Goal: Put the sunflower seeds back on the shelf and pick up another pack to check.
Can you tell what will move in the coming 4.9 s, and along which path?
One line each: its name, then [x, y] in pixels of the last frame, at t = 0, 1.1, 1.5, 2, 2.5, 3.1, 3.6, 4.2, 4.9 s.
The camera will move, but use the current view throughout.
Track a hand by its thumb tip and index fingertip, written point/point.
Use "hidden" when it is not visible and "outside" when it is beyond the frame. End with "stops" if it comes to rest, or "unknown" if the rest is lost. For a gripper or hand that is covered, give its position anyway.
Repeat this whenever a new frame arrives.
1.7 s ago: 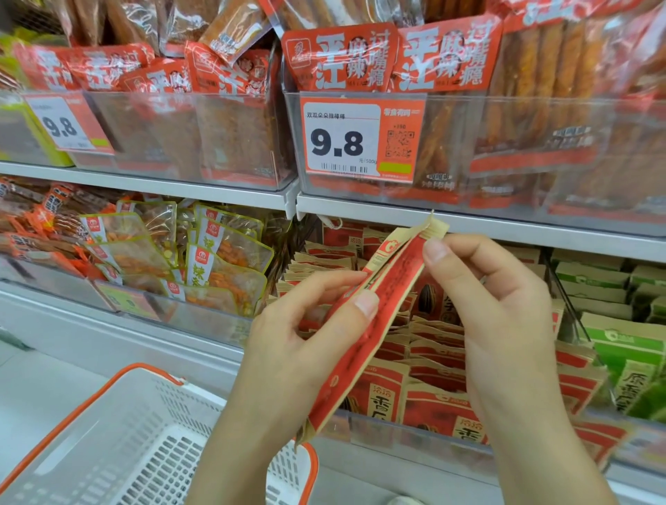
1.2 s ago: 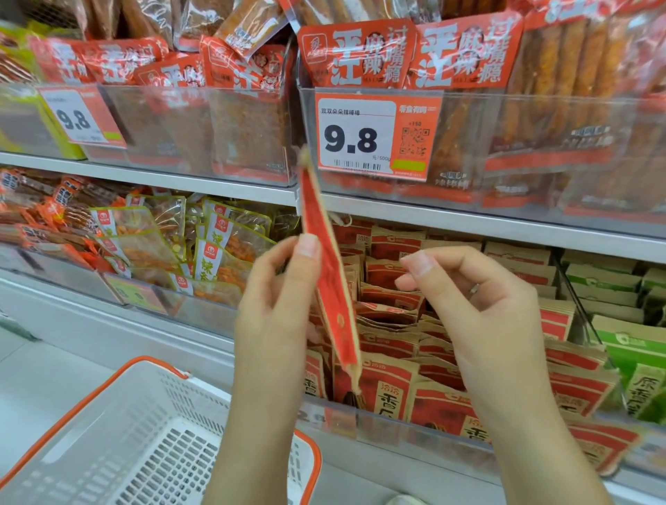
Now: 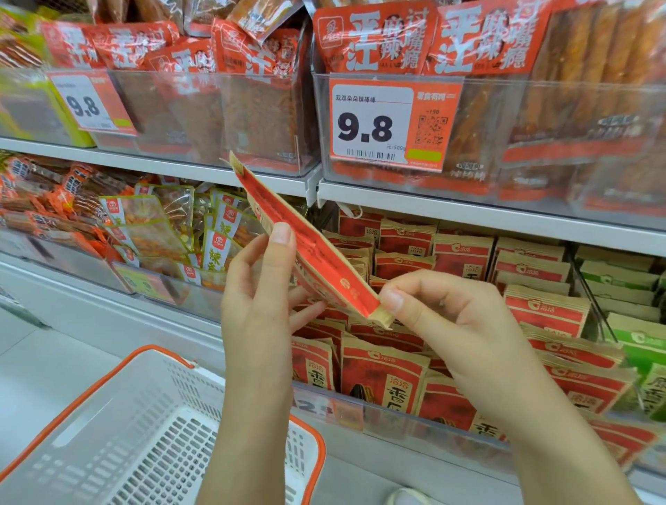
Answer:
red sunflower seed pack: [310, 248] [378, 219] [511, 264] [507, 275] [478, 276] [485, 307] hidden hidden hidden
red sunflower seed pack: hidden hidden hidden hidden hidden hidden [480, 336] [486, 286] [412, 243]
left hand: [284, 219]/[287, 226] [405, 253]/[397, 215] [482, 268]/[500, 236] [478, 280]/[484, 252] [458, 249]/[452, 225] [452, 274]/[472, 279] [452, 299]/[466, 295] [460, 233]/[476, 243] [384, 246]/[404, 237]
right hand: [384, 294]/[364, 318] [440, 282]/[443, 217] [561, 246]/[573, 243] [554, 264]/[554, 264] [524, 261]/[510, 246] [522, 260]/[500, 294] [488, 312]/[486, 318] [503, 302]/[502, 257] [450, 289]/[416, 262]

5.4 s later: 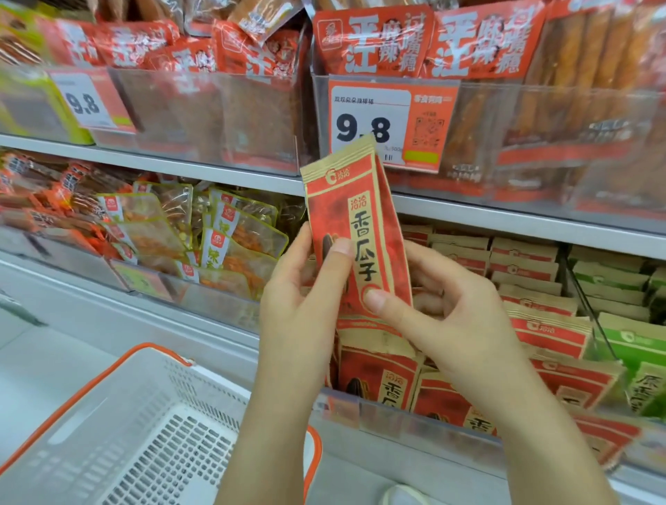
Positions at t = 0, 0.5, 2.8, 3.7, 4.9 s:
red sunflower seed pack: [357, 237] [354, 293] hidden [360, 282] [360, 259]
left hand: [356, 241]/[357, 216] [347, 267]/[338, 269] unknown
right hand: [365, 296]/[370, 235] [396, 254]/[373, 260] unknown

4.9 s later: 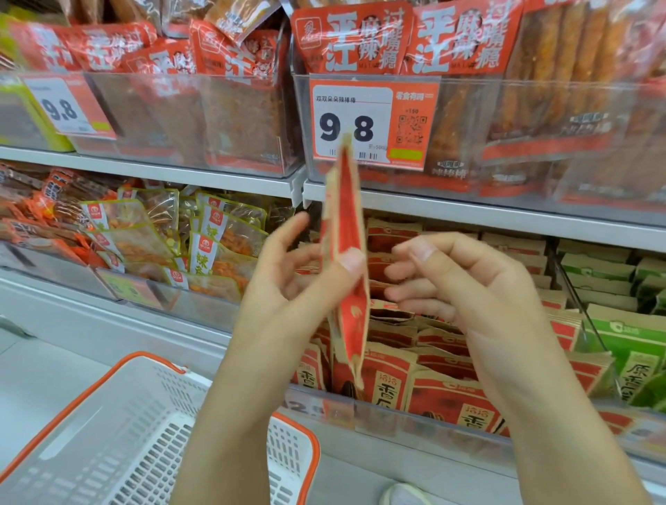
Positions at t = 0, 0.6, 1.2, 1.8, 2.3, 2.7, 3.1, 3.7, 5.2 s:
red sunflower seed pack: [347, 260] [271, 220] [281, 226] [331, 215] [333, 200] [508, 240] [508, 253] [492, 305] [479, 297]
left hand: [357, 272]/[320, 209] [312, 237]/[244, 200] [331, 238]/[252, 200] [315, 248]/[302, 195] [362, 231]/[353, 189] [470, 263]/[487, 230] [461, 268]/[476, 236] [424, 269]/[429, 277] [402, 267]/[414, 257]
right hand: [423, 251]/[394, 254] [348, 292]/[342, 298] [359, 286]/[351, 288] [399, 258]/[389, 225] [388, 274]/[386, 219] [502, 266]/[509, 235] [510, 274]/[498, 249] [505, 279]/[496, 276] [471, 295]/[454, 304]

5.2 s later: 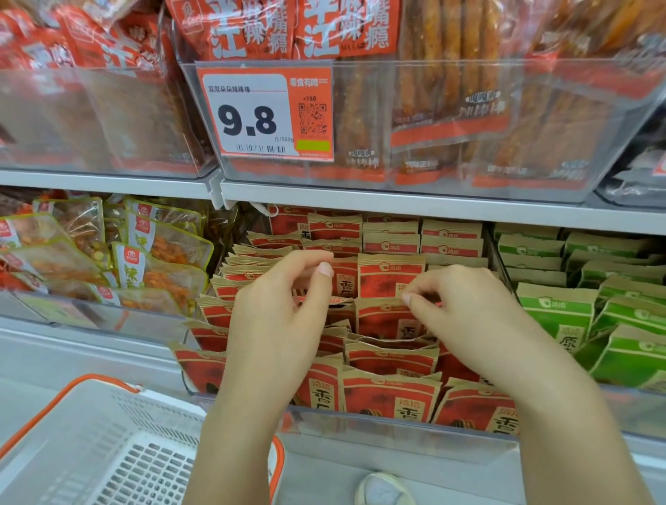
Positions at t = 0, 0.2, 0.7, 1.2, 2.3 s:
red sunflower seed pack: [387, 320] [401, 293] [352, 227] [240, 257] [206, 274]
left hand: [324, 264]/[339, 252] [316, 261]/[331, 247] [331, 266]/[329, 240] [217, 272]/[241, 255] [216, 293]/[216, 214]
right hand: [401, 286]/[388, 297] [429, 238]/[416, 240] [399, 191]/[445, 118] [280, 271]/[273, 238] [212, 296]/[217, 214]

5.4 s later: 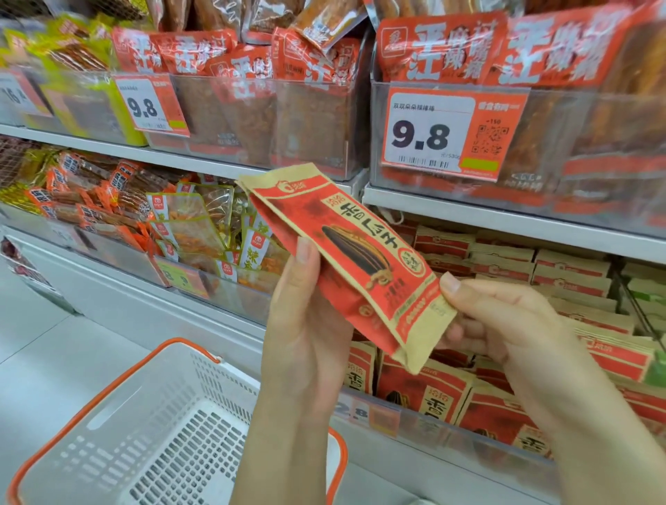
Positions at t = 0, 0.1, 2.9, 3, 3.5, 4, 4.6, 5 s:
red sunflower seed pack: [352, 260] [353, 262] [318, 274] [322, 272] [368, 235] [369, 197] [617, 281] [555, 307]
right hand: [445, 280]/[416, 318] [439, 277]/[416, 320] [373, 338]/[360, 356] [379, 332]/[363, 346] [404, 294]/[396, 300] [463, 278]/[476, 255] [634, 277]/[644, 252] [551, 291]/[553, 274]

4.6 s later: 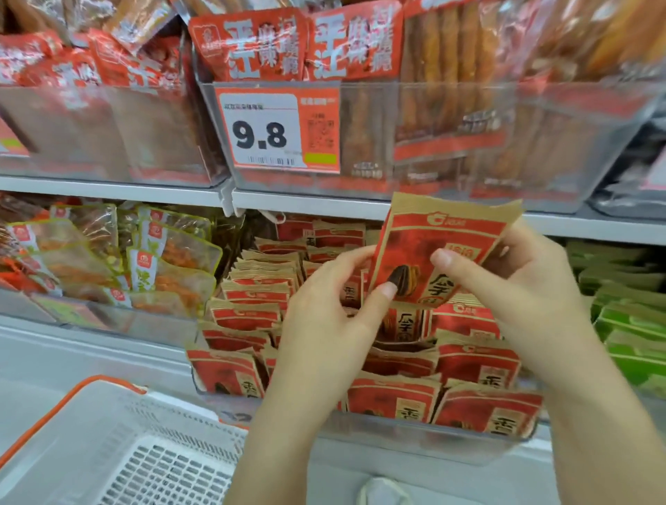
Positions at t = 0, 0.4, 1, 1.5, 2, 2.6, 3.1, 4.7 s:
red sunflower seed pack: [432, 255] [403, 286] [390, 312] [381, 331] stops
red sunflower seed pack: hidden hidden hidden [383, 341] [387, 334] [421, 252] [310, 251] [268, 274]
left hand: [392, 280]/[385, 240] [314, 260]/[319, 235] [327, 289]/[343, 271] [319, 282]/[332, 271] [319, 289]/[334, 273] [381, 295]/[380, 259] [283, 286]/[282, 257] [270, 324]/[268, 238]
right hand: [437, 251]/[437, 228] [403, 270]/[401, 254] [398, 283]/[394, 274] [380, 324]/[384, 318] [389, 312]/[379, 316] [468, 193]/[484, 145] [346, 266]/[329, 241] [358, 232]/[330, 234]

